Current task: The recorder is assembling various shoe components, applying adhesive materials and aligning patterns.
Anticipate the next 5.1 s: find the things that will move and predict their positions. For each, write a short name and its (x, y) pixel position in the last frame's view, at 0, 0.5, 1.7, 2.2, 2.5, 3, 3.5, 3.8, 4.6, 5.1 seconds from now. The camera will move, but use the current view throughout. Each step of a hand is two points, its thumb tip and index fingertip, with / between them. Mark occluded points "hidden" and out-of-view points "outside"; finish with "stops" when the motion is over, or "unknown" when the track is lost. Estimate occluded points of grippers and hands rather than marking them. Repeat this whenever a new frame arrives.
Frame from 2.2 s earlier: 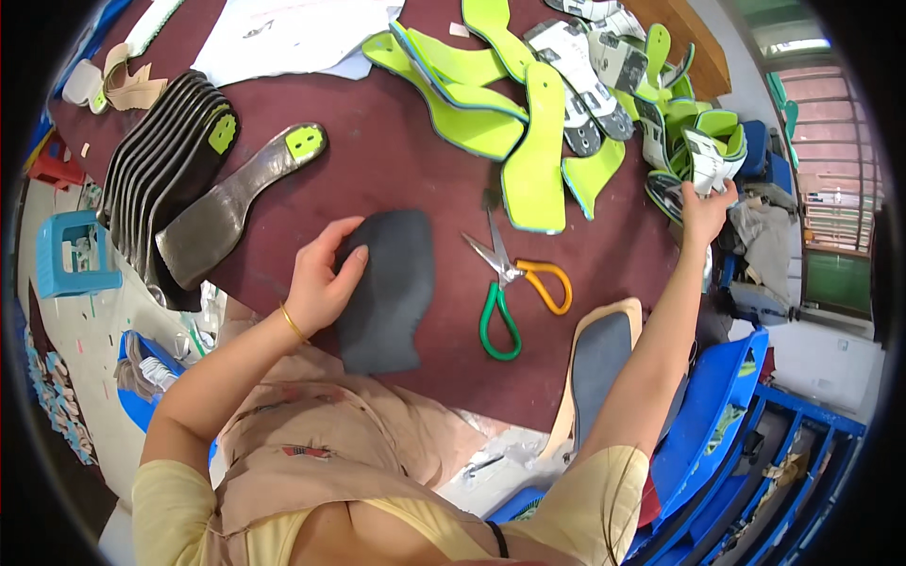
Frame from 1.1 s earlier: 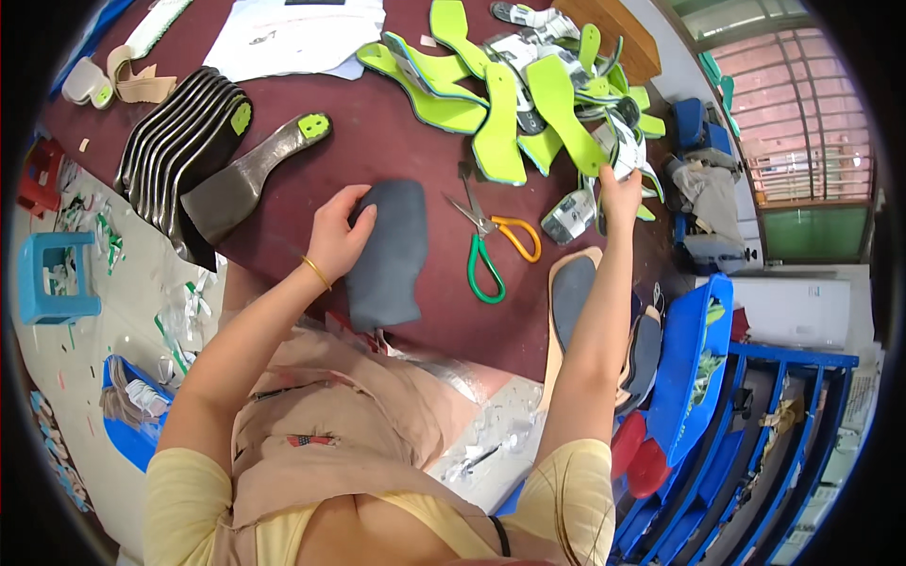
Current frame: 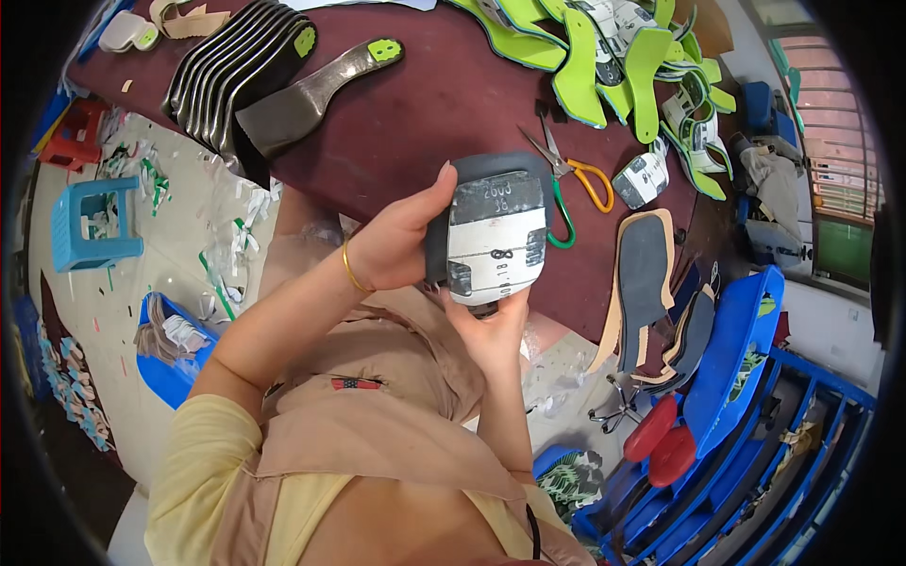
dark metallic cover sheet with grey backing: (450, 226) (446, 228) (413, 261) (450, 230) (483, 212) (486, 214) (449, 200) (496, 189) (595, 196) (596, 196)
green insole with white printed underside: (495, 233) (494, 228) (461, 268) (483, 245) (502, 238) (506, 240) (470, 235) (519, 218) (594, 239) (586, 240)
left hand: (445, 161)/(510, 183) (442, 158)/(514, 185) (457, 185)/(483, 199) (475, 173)/(494, 203) (458, 234)/(466, 239) (457, 242)/(463, 242) (477, 213)/(482, 205) (456, 190)/(446, 175) (457, 322)/(453, 310) (461, 312)/(461, 305)
right hand: (448, 293)/(493, 252) (450, 285)/(494, 245) (478, 279)/(468, 256) (515, 238)/(512, 204) (556, 235)/(533, 200) (552, 242)/(531, 205) (484, 238)/(494, 213) (553, 218)/(564, 192) (644, 243)/(633, 218) (632, 259)/(632, 229)

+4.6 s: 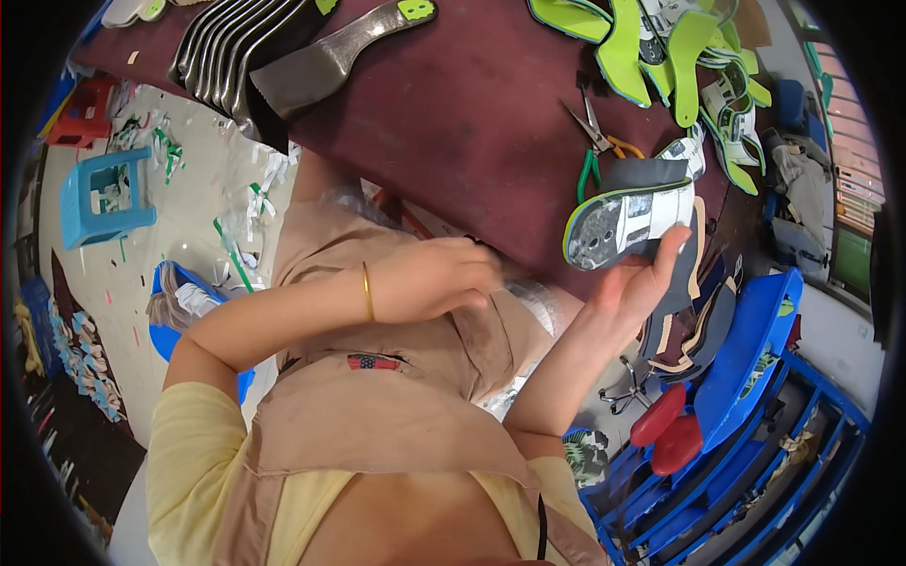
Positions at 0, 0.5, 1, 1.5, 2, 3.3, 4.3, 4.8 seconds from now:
dark metallic cover sheet with grey backing: (637, 177) (641, 178) (625, 172) (639, 182) (638, 176) (666, 219) (638, 168) (654, 179)
green insole with white printed underside: (633, 222) (628, 223) (617, 217) (626, 230) (632, 224) (643, 263) (632, 210) (632, 225)
left hand: (489, 301)/(485, 287) (494, 291)/(494, 283) (503, 242)/(496, 238) (485, 216)/(489, 223) (454, 263)/(443, 264) (501, 191)/(501, 193) (477, 267)/(469, 263) (504, 211)/(503, 211)
right hand: (685, 233)/(673, 204) (674, 249)/(674, 216) (659, 243)/(661, 215) (608, 246)/(661, 229) (692, 260)/(683, 223) (603, 273)/(658, 279) (690, 248)/(678, 209) (671, 260)/(687, 237)

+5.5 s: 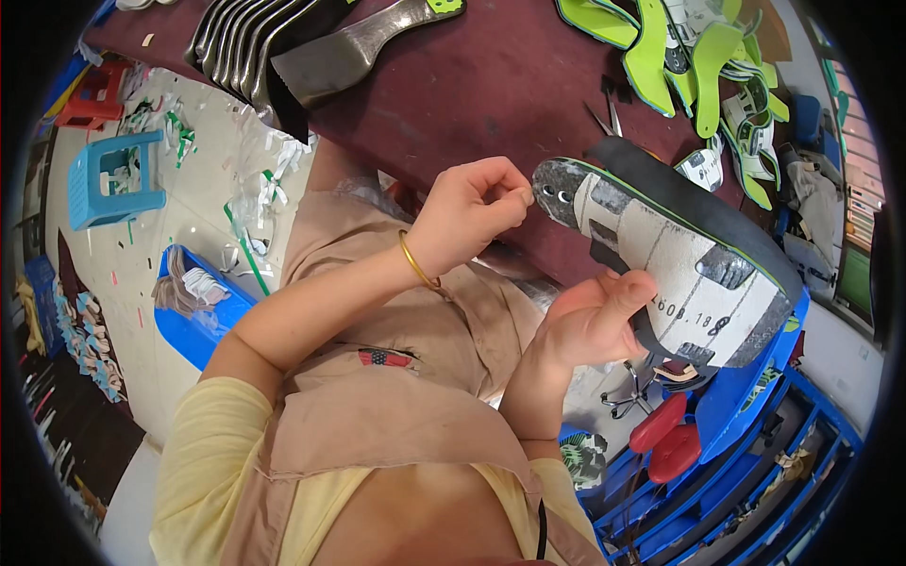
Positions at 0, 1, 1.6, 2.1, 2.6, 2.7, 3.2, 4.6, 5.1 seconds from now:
dark metallic cover sheet with grey backing: (679, 205) (674, 193) (626, 180) (621, 176) (590, 173) (589, 196) (499, 164) (578, 188) (560, 183)
green insole with white printed underside: (658, 258) (652, 236) (608, 216) (604, 213) (595, 219) (608, 228) (546, 187) (550, 180) (553, 183)
left hand: (526, 198)/(526, 204) (517, 264)/(532, 246) (494, 236)/(537, 219) (497, 221)/(510, 215) (542, 234)/(548, 214) (526, 241)/(527, 232) (562, 155)/(600, 162) (501, 88)/(546, 126) (566, 209)/(583, 183)
right hand: (651, 281)/(675, 269) (708, 277)/(699, 239) (665, 237)/(651, 210) (655, 232)/(651, 211) (619, 258)/(636, 202) (638, 262)/(649, 205) (552, 251)/(553, 181) (501, 239)/(513, 213) (541, 239)/(551, 204)

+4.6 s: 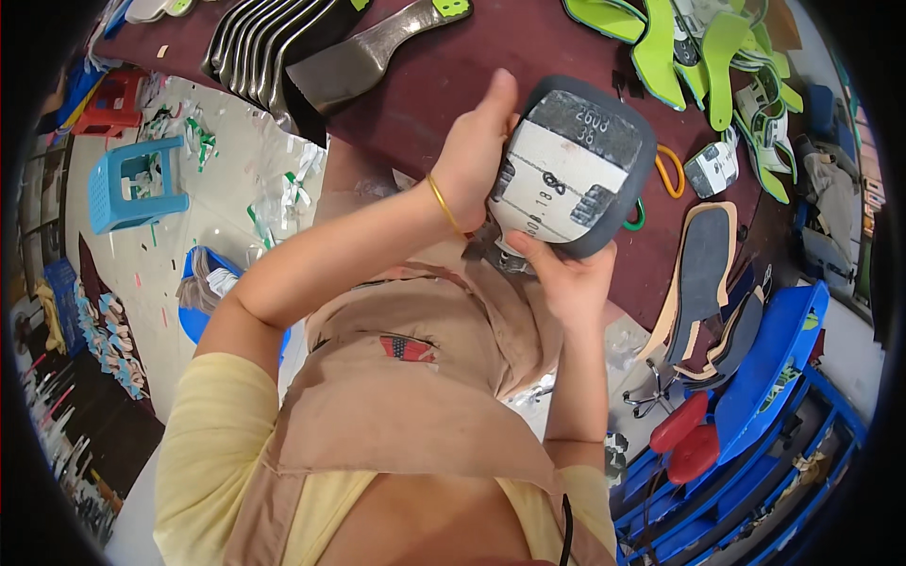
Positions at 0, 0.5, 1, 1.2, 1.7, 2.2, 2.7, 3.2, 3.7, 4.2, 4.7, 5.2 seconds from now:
dark metallic cover sheet with grey backing: (587, 184) (568, 180) (539, 170) (522, 157) (494, 138) (527, 169) (538, 191) (524, 132) (547, 145) (537, 134) (545, 210) (497, 247)
green insole with white printed underside: (559, 177) (561, 180) (536, 174) (522, 157) (498, 138) (529, 176) (539, 193) (533, 139) (553, 159) (548, 152) (546, 217) (509, 237)
left hand: (506, 88)/(555, 124) (571, 205)/(591, 179) (548, 231)/(564, 181) (549, 223)/(561, 181) (544, 164)/(557, 166) (547, 243)/(564, 203) (551, 233)/(572, 218) (556, 165)/(550, 191) (563, 185)/(590, 183) (576, 195)/(587, 177) (568, 247)/(557, 208) (558, 215)/(546, 204)
right hand: (513, 236)/(524, 210) (551, 235)/(561, 201) (557, 229)/(560, 207) (559, 224)/(561, 204) (561, 224)/(553, 191) (572, 197)/(575, 225) (598, 195)/(566, 196) (581, 233)/(594, 203) (639, 223)/(642, 220) (601, 236)/(605, 237) (642, 281)/(646, 275) (562, 236)/(564, 232)

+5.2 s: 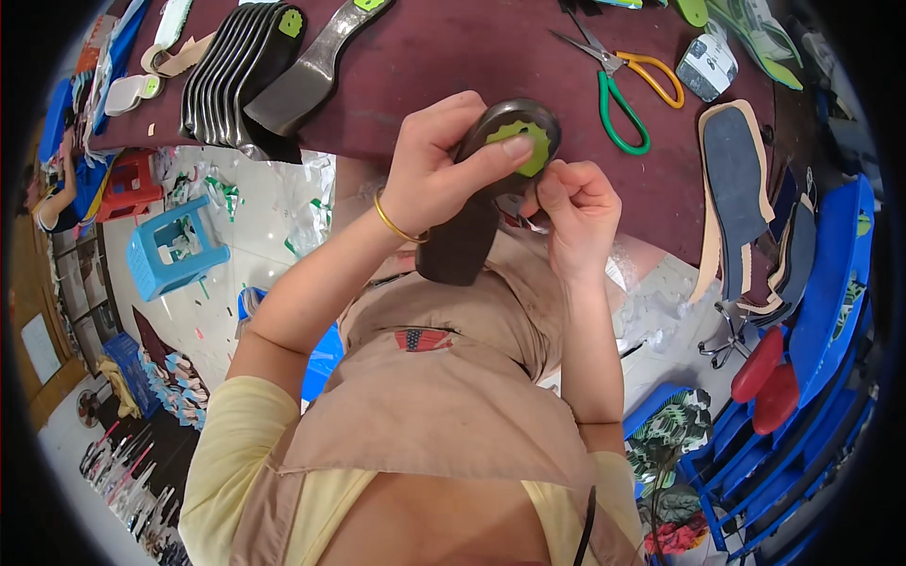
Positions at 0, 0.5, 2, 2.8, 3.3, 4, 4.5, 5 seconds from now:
dark metallic cover sheet with grey backing: (474, 205) (480, 216) (455, 272) (511, 206) (538, 205) (486, 194) (490, 180) (485, 187)
green insole with white printed underside: (484, 191) (483, 206) (457, 260) (512, 190) (542, 191) (491, 184) (494, 170) (487, 180)
scissors with green and orange handles: (616, 69) (616, 69) (591, 154) (609, 47) stops
left hand: (523, 152)/(511, 146) (537, 119)/(533, 122) (496, 105)/(512, 124) (529, 90)/(549, 95) (545, 89)/(560, 102) (461, 77)/(530, 138) (476, 66)/(543, 86) (442, 70)/(553, 127)
right hand: (546, 176)/(547, 172) (592, 133)/(600, 105) (564, 157)/(584, 103) (551, 138)/(560, 129) (586, 102)/(574, 116) (506, 157)/(539, 61) (538, 131)/(548, 88) (500, 131)/(526, 83)

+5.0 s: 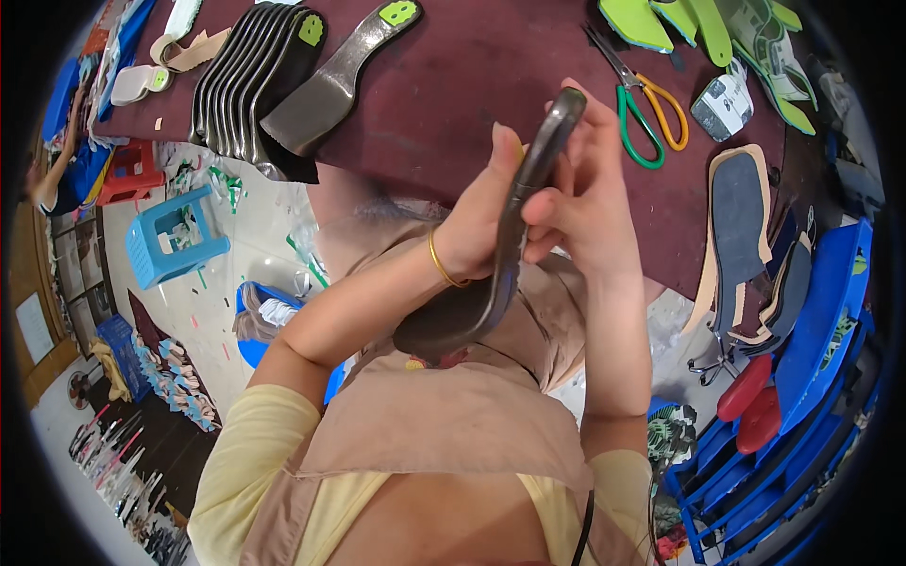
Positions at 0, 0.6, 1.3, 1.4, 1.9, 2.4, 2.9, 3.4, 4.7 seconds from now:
dark metallic cover sheet with grey backing: (504, 241) (519, 235) (544, 236) (540, 234) (526, 249) (539, 244) (548, 224) (561, 232) (547, 225)
green insole with white printed underside: (507, 233) (519, 231) (544, 232) (540, 230) (529, 245) (543, 238) (547, 217) (560, 225) (541, 219)
left hand: (471, 118)/(573, 182) (538, 156)/(567, 215) (556, 222)/(586, 247) (545, 264)/(583, 261) (547, 241)/(560, 233) (550, 249)/(560, 241) (563, 267)/(550, 211) (552, 278)/(564, 227) (492, 241)/(532, 197)
right hand: (525, 191)/(552, 136) (579, 131)/(554, 140) (598, 123)/(550, 112) (594, 125)/(545, 110) (609, 168)/(588, 100) (619, 150)/(592, 104) (574, 181)/(616, 99) (657, 115)/(624, 139) (643, 156)/(590, 96)

